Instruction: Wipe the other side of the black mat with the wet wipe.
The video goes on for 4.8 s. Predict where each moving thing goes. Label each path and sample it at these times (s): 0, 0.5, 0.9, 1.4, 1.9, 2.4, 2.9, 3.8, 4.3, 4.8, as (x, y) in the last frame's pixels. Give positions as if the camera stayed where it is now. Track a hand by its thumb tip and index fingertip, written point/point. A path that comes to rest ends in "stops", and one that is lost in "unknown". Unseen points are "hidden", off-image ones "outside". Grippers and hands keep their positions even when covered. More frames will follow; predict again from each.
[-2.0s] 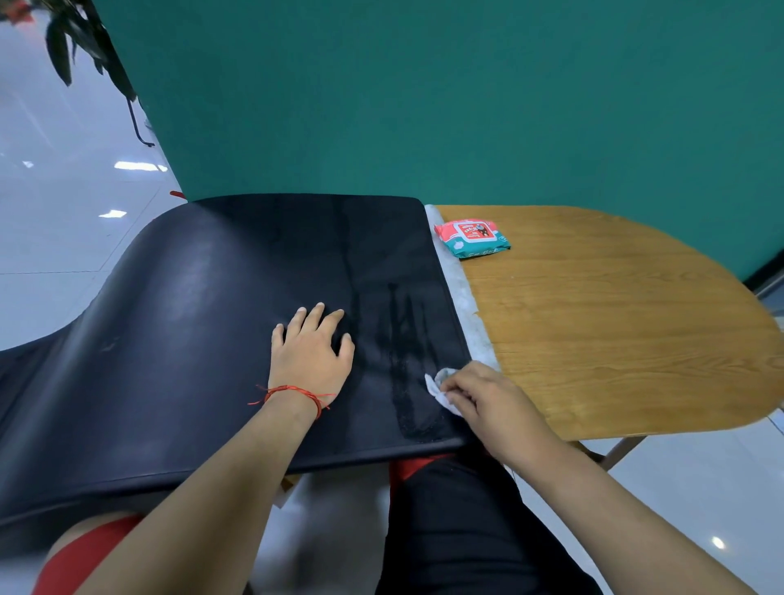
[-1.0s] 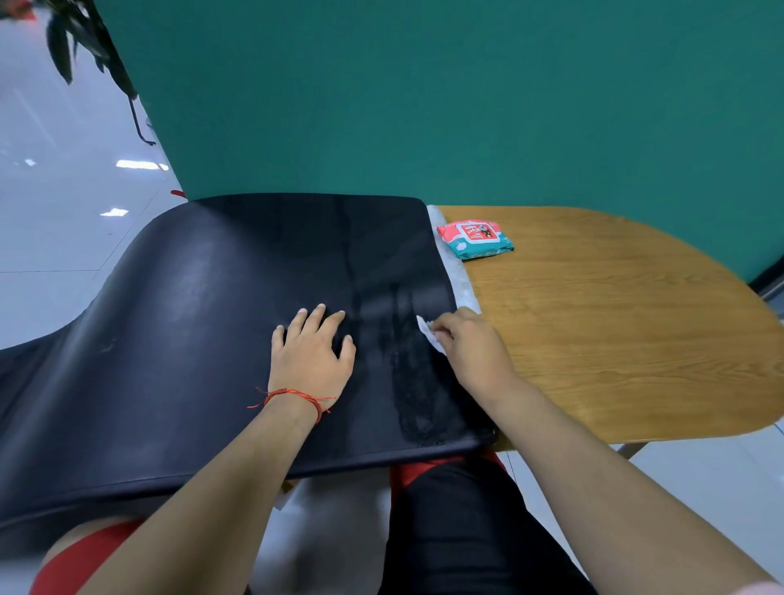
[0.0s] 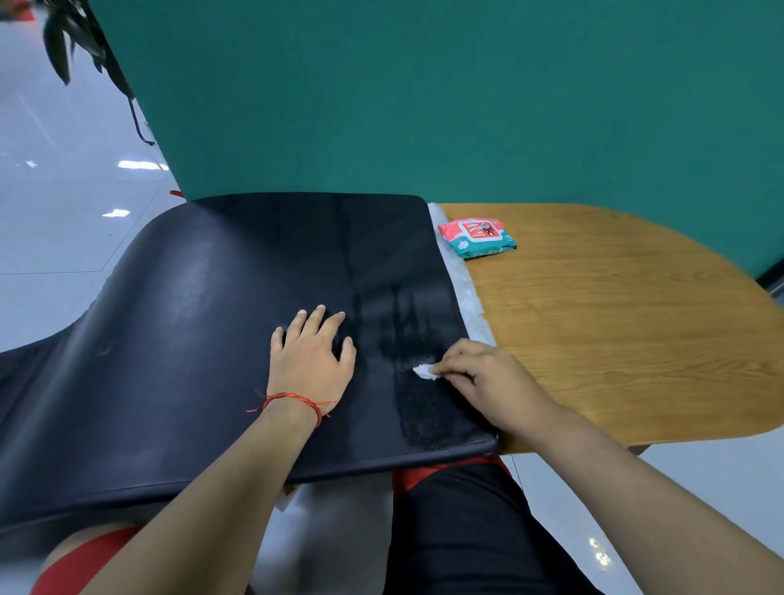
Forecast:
white wet wipe: (426, 371) (422, 297) (418, 303) (397, 320) (388, 260) (395, 331) (412, 258) (419, 331) (408, 307) (406, 239)
right hand: (447, 377)/(434, 372) (437, 297)/(426, 292) (438, 309)/(422, 306) (411, 325)/(400, 322) (404, 260)/(395, 262) (421, 335)/(407, 336) (431, 262)/(419, 260) (445, 340)/(429, 340) (432, 307)/(418, 307) (430, 238)/(414, 240)

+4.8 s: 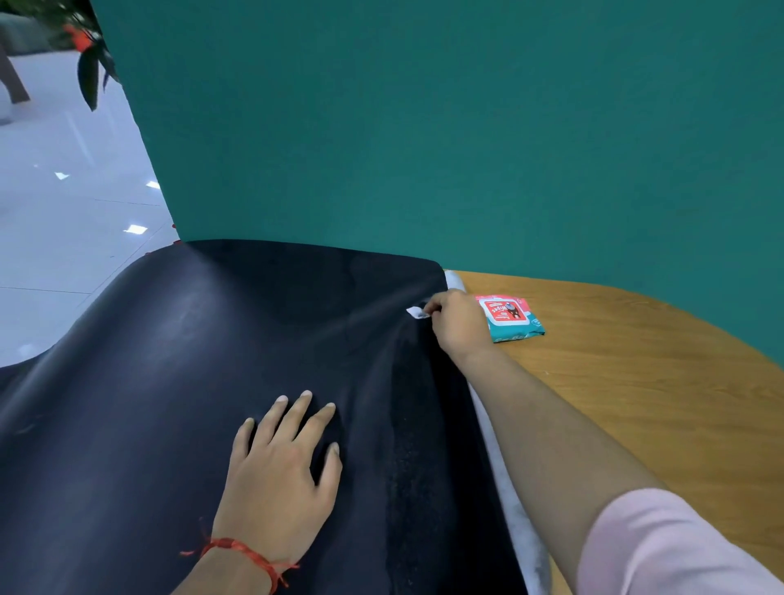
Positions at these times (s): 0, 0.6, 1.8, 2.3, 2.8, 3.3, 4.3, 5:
white wet wipe: (418, 313) (401, 315) (394, 288) (401, 287) (410, 304) (416, 268) (424, 255) (303, 286)
left hand: (330, 449)/(328, 413) (329, 449)/(326, 412) (329, 452)/(327, 413) (330, 455)/(330, 416) (330, 456)/(329, 424) (330, 459)/(330, 423) (333, 459)/(332, 423) (333, 468)/(333, 430)
right hand: (446, 315)/(426, 315) (425, 320)/(410, 323) (420, 292)/(403, 292) (424, 290)/(406, 293) (435, 310)/(421, 310) (431, 269)/(429, 273) (446, 264)/(435, 266) (317, 295)/(308, 295)

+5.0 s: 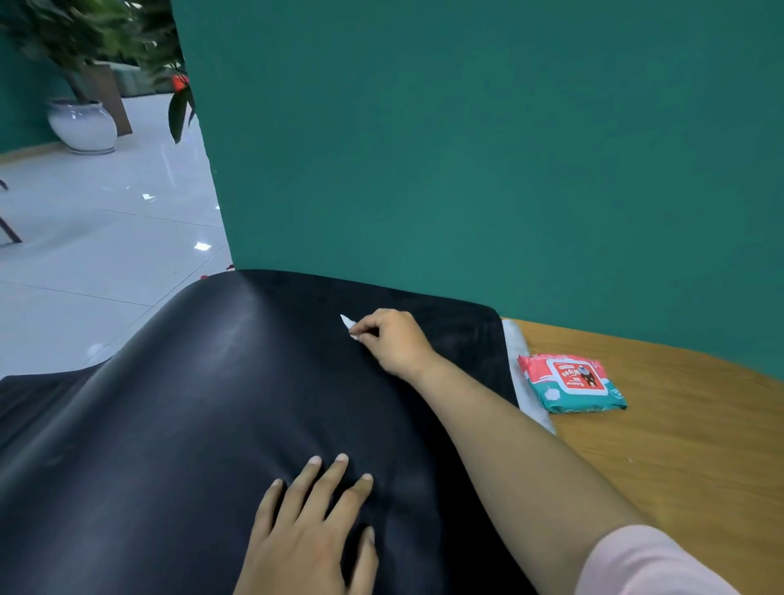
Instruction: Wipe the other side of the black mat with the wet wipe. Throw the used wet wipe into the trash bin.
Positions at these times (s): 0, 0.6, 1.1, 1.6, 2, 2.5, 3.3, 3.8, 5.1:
black mat: (270, 436) (270, 436) (270, 436) (270, 436) (270, 436) (246, 446) (237, 443) (263, 420) (301, 396)
white wet wipe: (350, 326) (316, 297) (300, 283) (296, 282) (404, 301) (320, 422) (316, 464) (294, 449) outside
left hand: (367, 557)/(371, 503) (373, 558)/(375, 506) (365, 503)/(363, 514) (366, 529)/(363, 529) (371, 567)/(373, 517) (324, 527)/(341, 521) outside outside/(63, 559) outside
right hand: (364, 337)/(354, 336) (327, 306)/(313, 305) (314, 291)/(302, 285) (310, 289)/(308, 292) (422, 320)/(405, 313) (339, 439)/(323, 439) (326, 501)/(318, 485) (317, 471)/(295, 472) outside

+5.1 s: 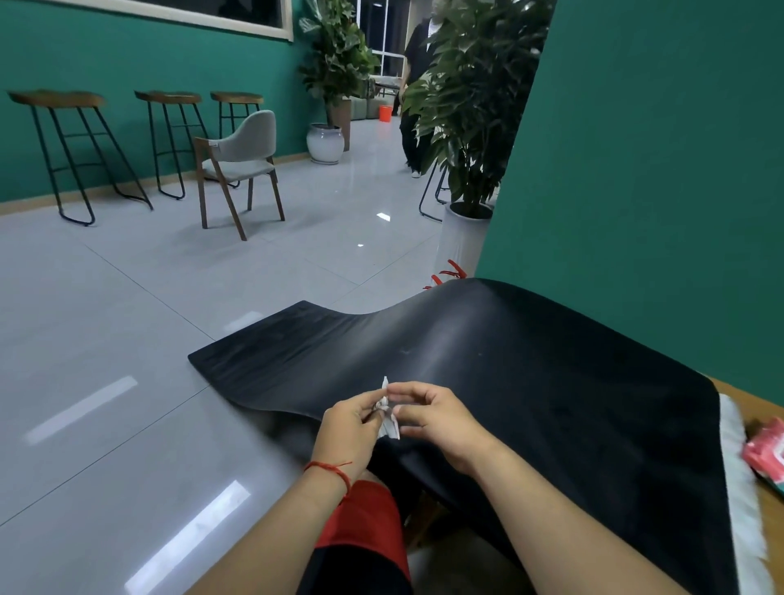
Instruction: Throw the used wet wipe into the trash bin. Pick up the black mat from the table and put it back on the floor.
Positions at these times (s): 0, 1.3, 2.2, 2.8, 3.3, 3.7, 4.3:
black mat: (478, 386) (478, 386) (478, 386) (451, 369) (464, 345) (434, 268) outside
white wet wipe: (387, 412) (266, 458) hidden hidden hidden hidden hidden
left hand: (380, 415)/(394, 391) (256, 467)/(259, 458) (271, 437)/(280, 437) (349, 400)/(355, 401) (352, 333)/(338, 325) (374, 247)/(368, 249) outside
right hand: (398, 414)/(387, 391) (267, 464)/(266, 466) (280, 444)/(282, 430) (394, 395)/(397, 366) (441, 430)/(438, 353) (544, 311)/(509, 261) unknown

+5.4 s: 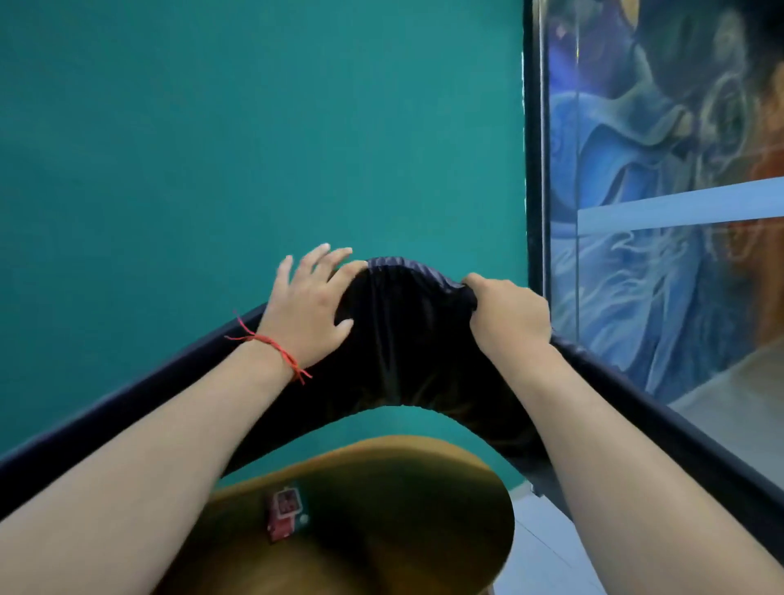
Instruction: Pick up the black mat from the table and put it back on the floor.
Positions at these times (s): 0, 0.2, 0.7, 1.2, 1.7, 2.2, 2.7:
black mat: (398, 331) (389, 338) (539, 215) (771, 281) (778, 459) outside outside
left hand: (351, 326)/(354, 265) (280, 344)/(273, 320) (429, 207)/(426, 206) (668, 269)/(680, 253) (665, 436)/(690, 421) (690, 472)/(747, 465) (654, 582)/(685, 574)
right hand: (491, 302)/(474, 288) (497, 294)/(482, 283) (715, 229)/(691, 197) outside outside outside outside

